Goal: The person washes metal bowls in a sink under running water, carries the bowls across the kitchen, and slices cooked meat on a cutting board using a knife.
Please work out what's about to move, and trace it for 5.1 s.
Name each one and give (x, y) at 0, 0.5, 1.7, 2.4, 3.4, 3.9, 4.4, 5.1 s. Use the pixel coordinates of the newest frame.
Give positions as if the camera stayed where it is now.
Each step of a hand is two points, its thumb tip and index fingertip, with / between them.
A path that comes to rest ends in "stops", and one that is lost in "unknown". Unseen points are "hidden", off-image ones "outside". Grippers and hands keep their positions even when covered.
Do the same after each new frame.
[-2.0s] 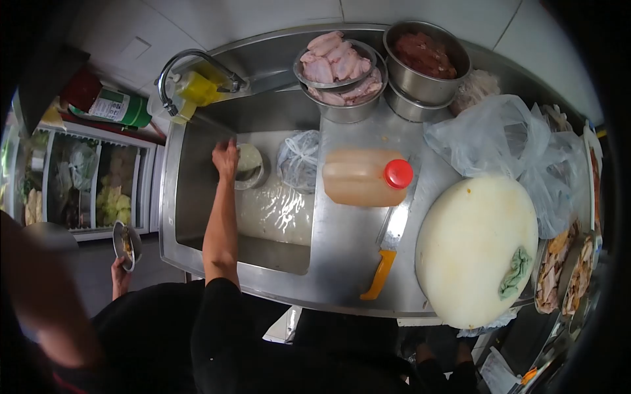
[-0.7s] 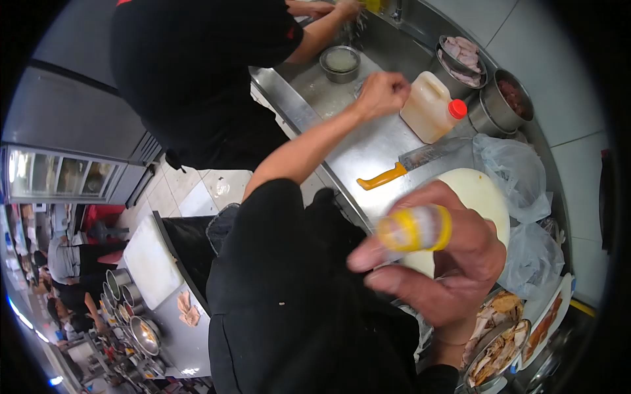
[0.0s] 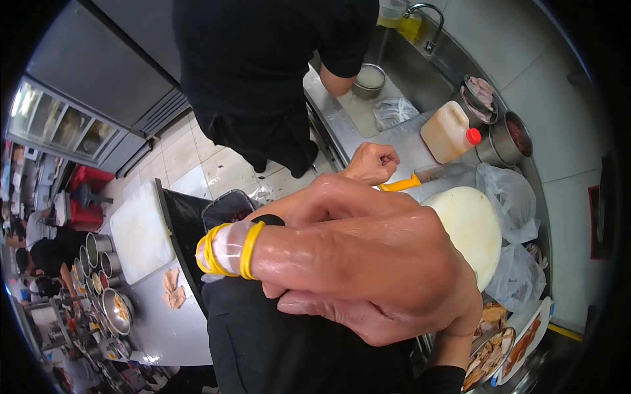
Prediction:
long knife with yellow handle: (424, 177) (424, 177) (424, 177) (424, 177) (423, 177) (405, 194) (395, 245) (394, 255)
small green cloth: (463, 284) (463, 284) (454, 321) (446, 317) stops
oblong piece of cooked meat: hidden hidden hidden hidden (517, 366) (498, 275) (462, 254) (443, 257)
left hand: (390, 163)/(395, 161) (359, 172)/(360, 172) (459, 327)/(462, 320) (499, 222)/(507, 206) (404, 184)/(400, 176) (366, 230)/(355, 231) (359, 266)/(344, 272) (370, 271)/(353, 280)
right hand: (296, 287)/(245, 247) (366, 242)/(386, 219) (488, 392)/outside (496, 374)/(504, 372) (519, 367)/(529, 363) (500, 292)/(513, 281) (463, 269)/(470, 250) (446, 253)/(463, 242)

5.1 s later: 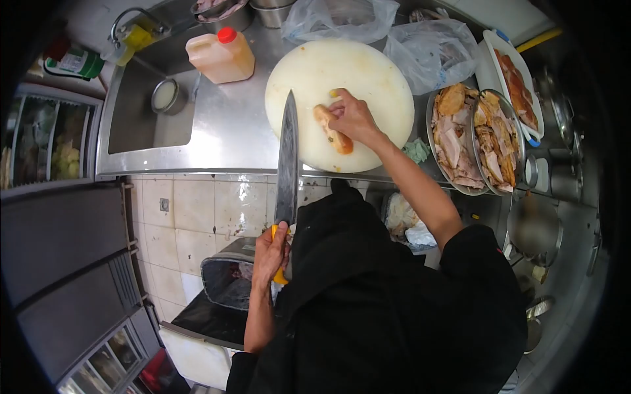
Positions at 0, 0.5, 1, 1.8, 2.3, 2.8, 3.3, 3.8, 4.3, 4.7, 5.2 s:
long knife with yellow handle: (286, 187) (267, 199) (267, 200) (263, 203) (273, 196) (275, 188) (283, 207) (303, 208) (305, 219) (304, 220) (297, 193)
oblong piece of cooked meat: (333, 129) (321, 129) (328, 111) (315, 120) (300, 109) (304, 108) (301, 110) (299, 112) (302, 109) (301, 107) (317, 109)
left hand: (283, 222)/(287, 240) (271, 235)/(276, 252) (269, 236)/(277, 250) (263, 239)/(271, 253) (271, 229)/(277, 243) (271, 217)/(276, 233) (287, 206)/(293, 215) (300, 204)/(306, 214) (303, 210)/(307, 222) (300, 208)/(305, 219) (300, 208)/(303, 205)
right hand: (329, 124)/(334, 96) (333, 133)/(312, 112) (329, 110)/(348, 87) (312, 113)/(325, 100) (296, 111)/(295, 102) (298, 112)/(298, 104) (296, 108)/(294, 98) (295, 114)/(288, 109) (298, 115)/(292, 115) (300, 113)/(292, 105) (301, 112)/(294, 107)

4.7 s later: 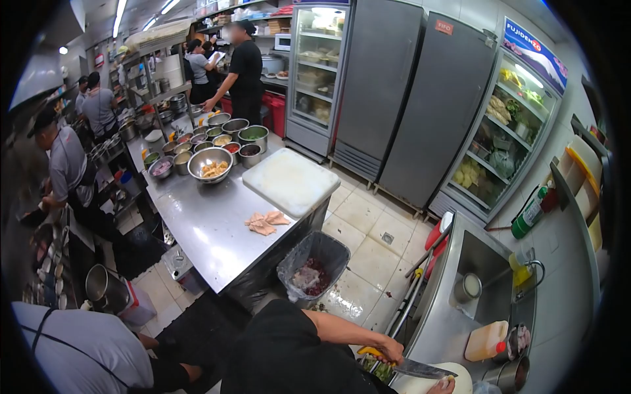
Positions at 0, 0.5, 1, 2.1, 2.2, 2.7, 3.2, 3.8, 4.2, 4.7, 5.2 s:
long knife with yellow handle: (410, 366) (403, 367) (412, 363) (413, 367) (412, 368) (405, 373) (401, 382) (420, 377) (417, 386) (439, 372) (431, 363)
oblong piece of cooked meat: (444, 382) (437, 391) (442, 383) (442, 382) (443, 382) (436, 393) outside outside stops
left hand: (399, 365)/(388, 364) (389, 363)/(385, 365) (400, 361)/(384, 361) (406, 361)/(391, 356) (404, 362)/(389, 357) (400, 365)/(386, 358) (392, 370)/(380, 359) (412, 365)/(392, 353) (412, 375)/(393, 363) (425, 364)/(402, 361) (415, 355)/(392, 355)
right hand: (441, 381)/(447, 377) (440, 382)/(444, 378) (443, 382)/(447, 381) (441, 382)/(445, 381) (442, 382)/(446, 380) (447, 388)/(450, 387) outside outside outside (431, 388)/(441, 385) unknown

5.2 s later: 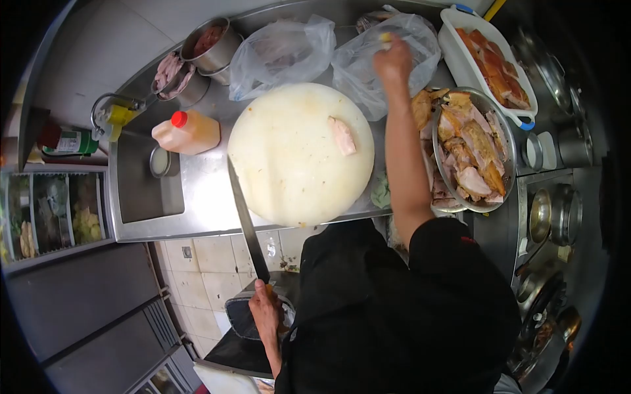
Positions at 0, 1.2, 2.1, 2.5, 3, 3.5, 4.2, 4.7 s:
long knife with yellow handle: (249, 236) (271, 239) (286, 224) (288, 225) (292, 215) (293, 207) (295, 224) (265, 226)
oblong piece of cooked meat: (342, 136) (292, 187) (291, 178) (297, 176) (298, 172) (296, 170) (301, 167) (283, 167)
left hand: (255, 281)/(274, 300) (264, 281)/(269, 295) (278, 266)/(276, 283) (280, 267)/(278, 284) (281, 258)/(279, 276) (280, 250)/(278, 270) (282, 263)/(281, 282) (267, 258)/(257, 276)
right hand: (376, 54)/(381, 40) (301, 182)/(298, 177) (305, 181)/(302, 176) (307, 178)/(305, 172) (312, 176)/(309, 171) (314, 175)/(313, 170) (323, 172)/(320, 169) (302, 167)/(302, 153)

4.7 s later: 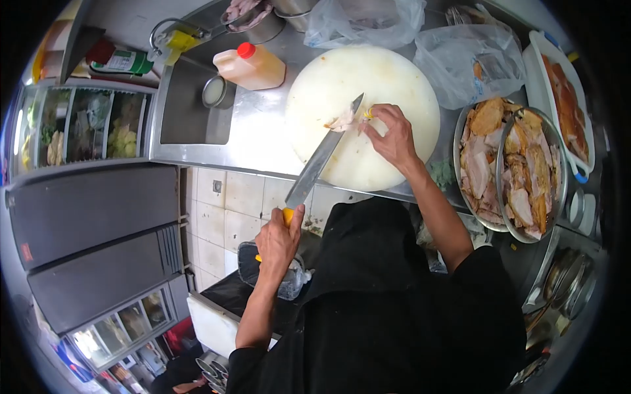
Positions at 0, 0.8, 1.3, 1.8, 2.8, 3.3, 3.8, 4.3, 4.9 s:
long knife with yellow handle: (310, 175) (306, 203) (314, 186) (327, 175) (314, 154) (313, 174) (295, 184) (299, 178) (295, 194)
oblong piece of cooked meat: (345, 121) (348, 115) (343, 112) (342, 98) hidden hidden hidden hidden hidden
left hand: (301, 208)/(285, 225) (293, 233)/(276, 245) (295, 205)/(303, 233) (309, 190)/(318, 219) (288, 186)/(296, 215) (287, 205)/(287, 232) (274, 220)/(280, 242) (279, 219)/(287, 242) (285, 227)/(295, 241)
right hand: (364, 127)/(368, 114) (364, 109)/(352, 99) (359, 120)/(359, 102) (337, 97)/(342, 86) (429, 60)/(441, 36) (539, 182)/(555, 158) (514, 213)/(528, 191) (472, 174)/(478, 162) (378, 138)/(381, 121)

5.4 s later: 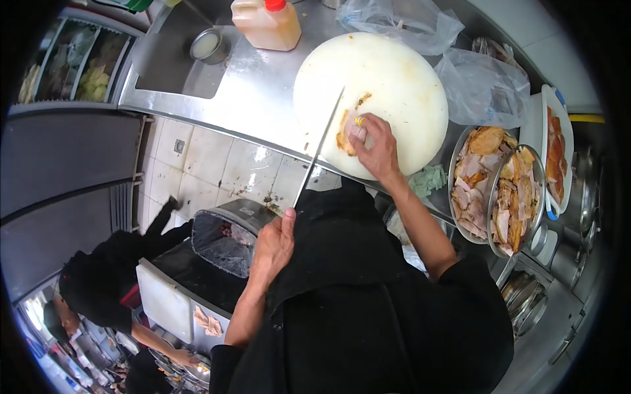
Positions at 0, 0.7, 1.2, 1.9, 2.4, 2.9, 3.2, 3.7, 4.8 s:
long knife with yellow handle: (313, 164) (331, 151) (333, 161) (338, 152) (340, 145) (341, 157) (333, 180) (342, 167) (300, 184)
broad chunk of cooked meat with golden skin: (351, 132) (351, 134) (352, 131) (352, 131) (353, 130) (351, 129) (353, 129) (355, 127) (346, 118)
left hand: (289, 209)/(286, 233) (309, 191)/(297, 213) (312, 206)/(299, 224) (313, 199)/(299, 221) (318, 191)/(304, 212) (319, 190)/(306, 212) (308, 221)/(294, 245) (316, 207)/(302, 230) (279, 203)/(284, 239)
right hand: (355, 138)/(359, 122) (355, 135)/(358, 121) (359, 134)/(362, 122) (364, 134)/(367, 123) (365, 135)/(369, 124) (366, 137)/(369, 128) (366, 142)/(370, 133) (366, 144)/(371, 137) (339, 118)/(360, 98)

